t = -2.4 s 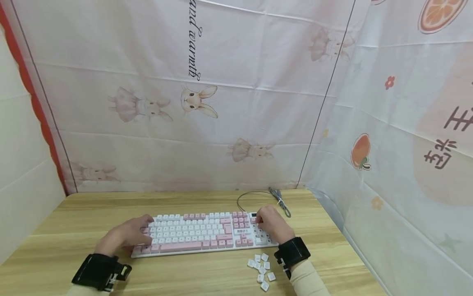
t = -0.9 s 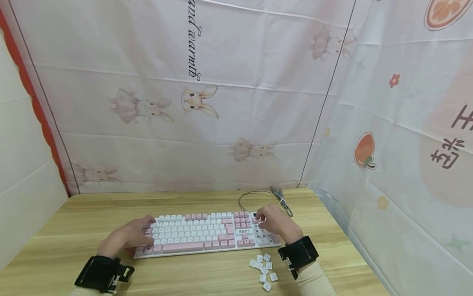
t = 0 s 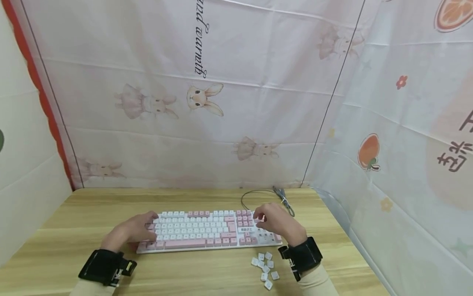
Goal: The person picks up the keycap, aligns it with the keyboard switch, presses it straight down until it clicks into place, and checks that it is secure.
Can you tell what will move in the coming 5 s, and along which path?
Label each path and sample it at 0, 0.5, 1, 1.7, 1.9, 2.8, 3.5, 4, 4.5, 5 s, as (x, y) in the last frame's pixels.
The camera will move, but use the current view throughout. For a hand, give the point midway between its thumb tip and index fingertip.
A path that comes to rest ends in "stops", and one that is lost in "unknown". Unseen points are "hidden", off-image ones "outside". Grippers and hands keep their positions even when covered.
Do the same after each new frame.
white keycap: (255, 261) (255, 261) (255, 261) (255, 261) (255, 261) (255, 261) (253, 262) (251, 257) (251, 254) (251, 253)
right hand: (252, 222) (254, 222) (258, 234) (248, 257) (249, 261) (250, 264) (250, 264) (243, 262) (245, 259) (246, 259)

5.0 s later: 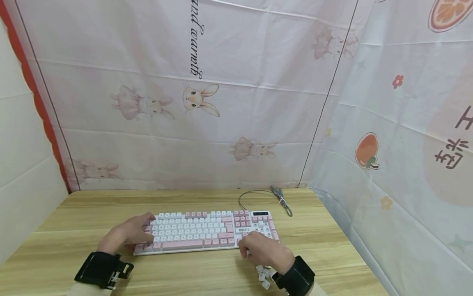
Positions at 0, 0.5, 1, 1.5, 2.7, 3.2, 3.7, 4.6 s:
white keycap: (248, 252) (249, 251) (249, 250) (249, 250) (251, 247) (252, 244) (253, 243) (254, 240)
right hand: (243, 258) (243, 256) (243, 255) (243, 255) (243, 251) (245, 249) (245, 247) (246, 244)

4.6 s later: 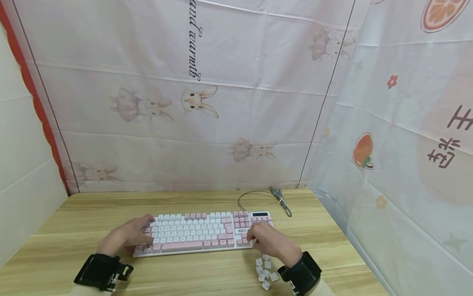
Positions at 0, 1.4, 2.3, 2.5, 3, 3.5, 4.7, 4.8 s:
white keycap: (253, 240) (256, 235) (258, 232) (258, 230) (261, 224) (263, 222) (259, 220) (259, 220)
right hand: (245, 245) (250, 238) (251, 233) (252, 232) (254, 224) (258, 222) (251, 221) (251, 221)

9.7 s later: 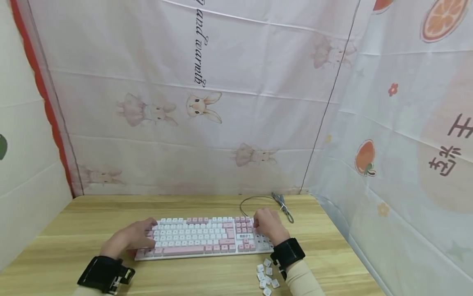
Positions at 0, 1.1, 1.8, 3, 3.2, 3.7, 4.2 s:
right hand: (252, 228) (255, 228) (253, 236) (250, 259) (250, 264) (252, 269) (252, 269)

